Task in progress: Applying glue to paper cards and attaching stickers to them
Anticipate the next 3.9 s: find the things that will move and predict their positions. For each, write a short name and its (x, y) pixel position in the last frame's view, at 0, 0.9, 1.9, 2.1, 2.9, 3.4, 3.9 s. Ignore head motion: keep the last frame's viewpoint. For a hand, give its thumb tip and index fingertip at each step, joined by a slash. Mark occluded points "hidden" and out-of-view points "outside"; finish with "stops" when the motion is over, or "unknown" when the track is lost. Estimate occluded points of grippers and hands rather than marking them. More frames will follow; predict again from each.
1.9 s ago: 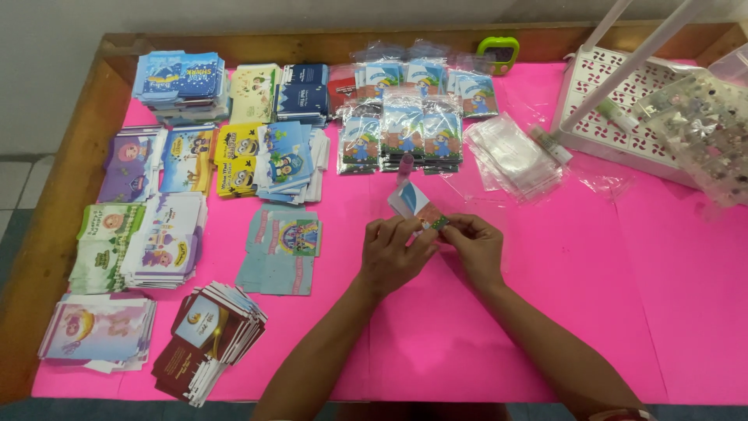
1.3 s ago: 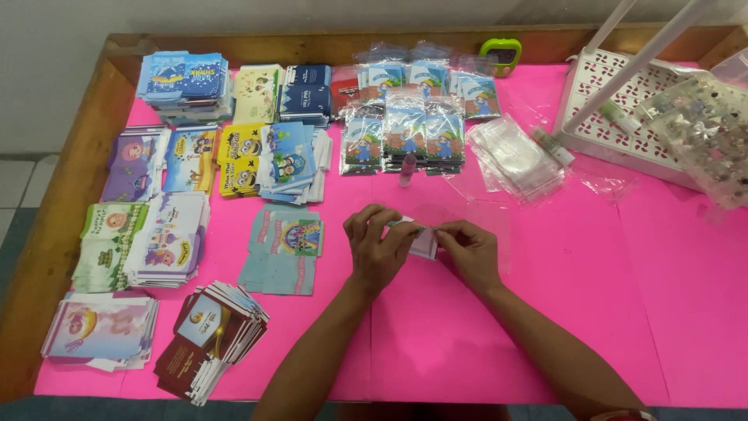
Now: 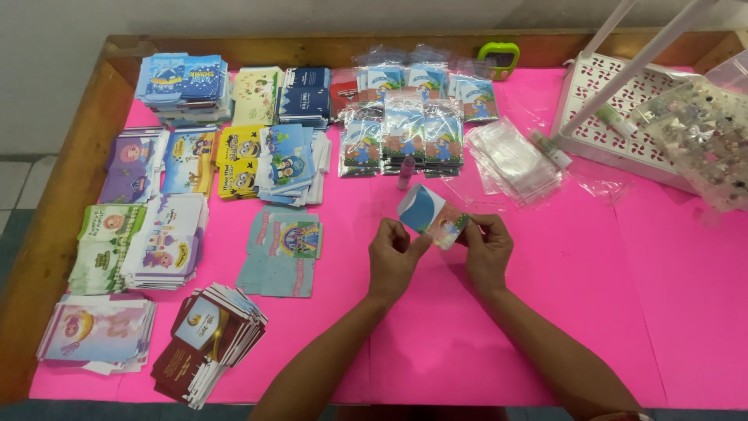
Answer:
left hand: (427, 236)/(403, 241) (404, 222)/(400, 213) (412, 222)/(411, 217) (430, 237)/(416, 219) (405, 223)/(400, 210) (403, 218)/(405, 211) (408, 225)/(414, 219)
right hand: (468, 220)/(470, 219) (446, 227)/(449, 207) (430, 230)/(439, 222) (438, 226)/(447, 221) (437, 230)/(444, 221) (431, 234)/(439, 218) (445, 223)/(447, 236)

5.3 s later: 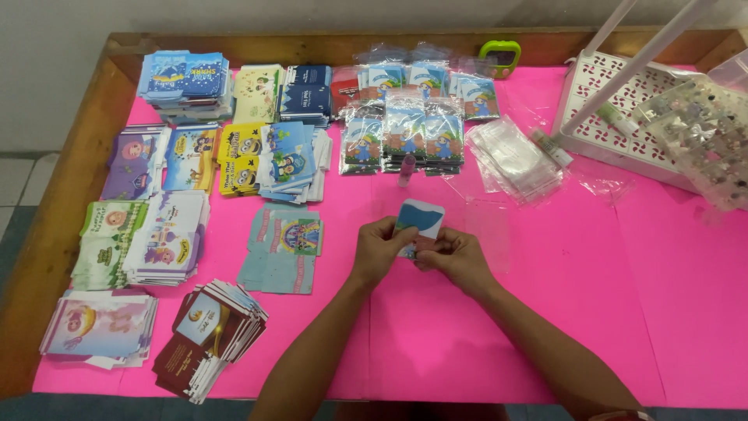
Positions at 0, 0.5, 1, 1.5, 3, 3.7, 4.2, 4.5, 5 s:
clear plastic sleeve: (489, 232) (489, 232) (489, 232) (489, 232) (458, 227) (464, 220) (438, 262) (436, 265) (429, 268)
left hand: (416, 231)/(413, 227) (399, 219)/(401, 212) (397, 220)/(390, 201) (437, 242)/(436, 235) (427, 234)/(426, 233) (415, 226)/(422, 230) (423, 231)/(424, 229) stops
right hand: (415, 253)/(423, 244) (415, 259)/(427, 254) (419, 246)/(426, 235) (435, 236)/(441, 233) (478, 208)/(503, 192) (468, 211)/(481, 197) (435, 248)/(436, 228) (440, 246)/(443, 206) (430, 242)/(413, 234)

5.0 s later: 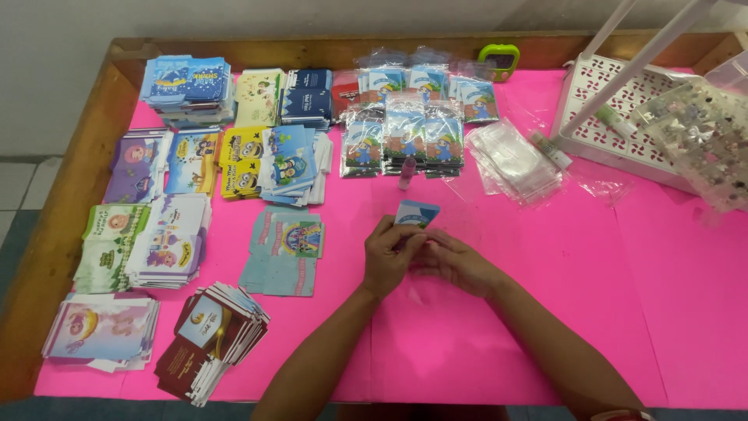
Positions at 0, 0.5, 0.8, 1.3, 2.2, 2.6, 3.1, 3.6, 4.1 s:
blue cartoon paper card: (414, 222) (404, 219) (405, 218) (404, 226) (396, 233) (387, 228) (396, 226) (408, 236) (410, 238)
clear plastic sleeve: (430, 269) (417, 261) (421, 258) (430, 259) (440, 263) (443, 269) (438, 264) (448, 261) (448, 264)
left hand: (422, 232)/(422, 230) (403, 226)/(412, 223) (412, 228)/(385, 196) (424, 242)/(405, 211) (403, 229)/(392, 210) (386, 214)/(381, 208) (388, 216)/(377, 215) (401, 226)/(396, 213) (403, 232)/(402, 216)
right hand: (431, 244)/(414, 236) (422, 251)/(425, 233) (428, 242)/(427, 235) (428, 246)/(427, 243) (437, 247)/(434, 245) (428, 259)/(429, 255) (428, 251)/(428, 231) (436, 244)/(434, 233) (437, 239)/(432, 231)

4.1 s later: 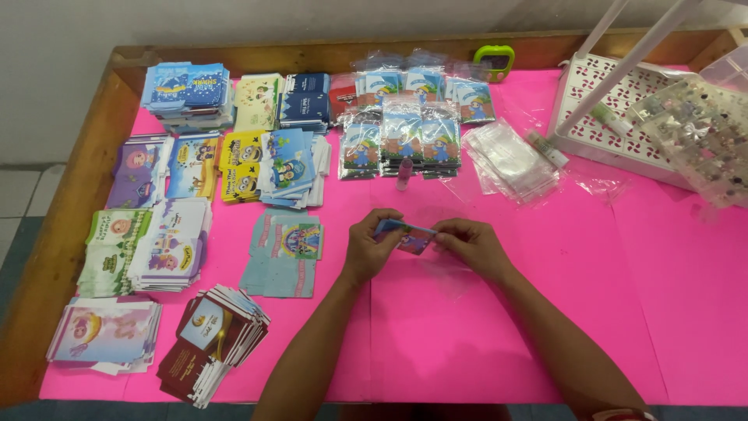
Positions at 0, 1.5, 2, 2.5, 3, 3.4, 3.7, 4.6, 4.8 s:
blue cartoon paper card: (408, 236) (407, 247) (407, 252) (404, 261) (403, 266) (413, 266) (417, 227) (422, 247) (424, 244)
left hand: (401, 230)/(400, 215) (412, 236)/(408, 217) (417, 245)/(412, 219) (412, 251)/(417, 239) (415, 254)/(420, 247) (419, 253)/(423, 234) (404, 228)/(402, 202) (408, 235)/(412, 218) (411, 231)/(409, 214)
right hand: (435, 237)/(430, 229) (433, 245)/(435, 239) (434, 248)/(433, 242) (435, 253)/(430, 242) (433, 254)/(430, 246) (431, 253)/(429, 245) (440, 227)/(441, 219) (430, 250)/(427, 227) (424, 266)/(421, 257)

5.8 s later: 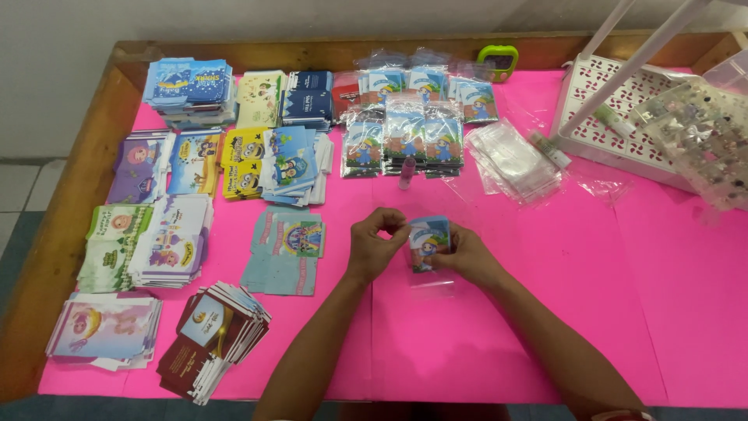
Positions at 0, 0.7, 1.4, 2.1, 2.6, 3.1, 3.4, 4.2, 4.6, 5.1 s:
blue cartoon paper card: (429, 243) (432, 221) (425, 247) (424, 251) (423, 249) (427, 255) (427, 254) (422, 255) (424, 250) (428, 258)
clear plastic sleeve: (431, 255) (432, 230) (428, 254) (425, 254) (427, 254) (430, 258) (429, 258) (424, 257) (425, 253) (429, 260)
left hand: (408, 227)/(405, 218) (417, 236)/(397, 187) (413, 229)/(413, 223) (417, 236)/(413, 224) (411, 225)/(410, 224) (415, 232)/(412, 228) (419, 240)/(414, 234) (420, 239)/(416, 225) (414, 229)/(413, 222) (415, 237)/(412, 230)
right hand: (425, 261)/(426, 236) (424, 244)/(430, 224) (423, 256)/(422, 237) (424, 254)/(421, 240) (428, 236)/(418, 236) (419, 260)/(418, 246) (419, 266)/(418, 251) (417, 270)/(413, 249) (430, 265)/(406, 251) (428, 255)/(407, 249)

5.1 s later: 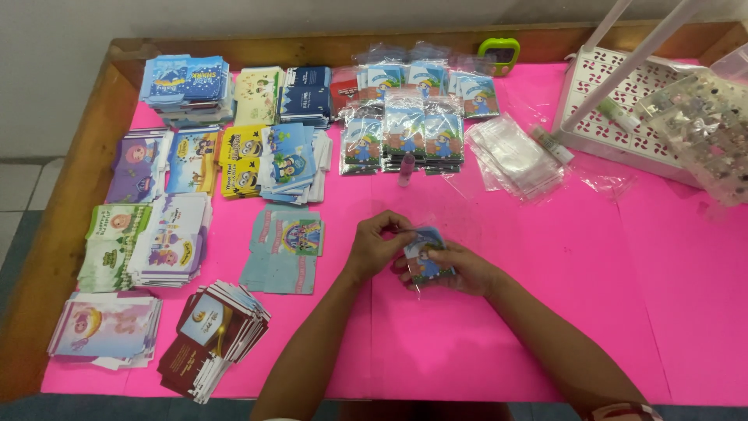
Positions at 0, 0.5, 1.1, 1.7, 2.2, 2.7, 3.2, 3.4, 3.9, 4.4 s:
blue cartoon paper card: (428, 256) (433, 275) (436, 275) (436, 215) (437, 215) (442, 216) (445, 217) (446, 218) (449, 220) (437, 221)
clear plastic sleeve: (429, 258) (436, 277) (437, 276) (436, 215) (437, 215) (442, 216) (445, 217) (446, 218) (449, 220) (435, 222)
left hand: (414, 235)/(411, 228) (406, 255)/(411, 254) (412, 264)/(412, 260) (414, 235)/(413, 236) (413, 232)/(410, 238) (419, 233)/(416, 235) (424, 232)/(416, 230) (428, 235)/(409, 211) (430, 234)/(423, 232) (426, 238)/(416, 216)
right hand: (428, 253)/(406, 247) (437, 244)/(413, 285) (436, 243)/(410, 279) (462, 213)/(470, 193) (453, 218)/(466, 197) (438, 224)/(453, 215) (431, 229)/(449, 230) (430, 230)/(442, 230) (420, 223)/(431, 249) (445, 217)/(442, 220)

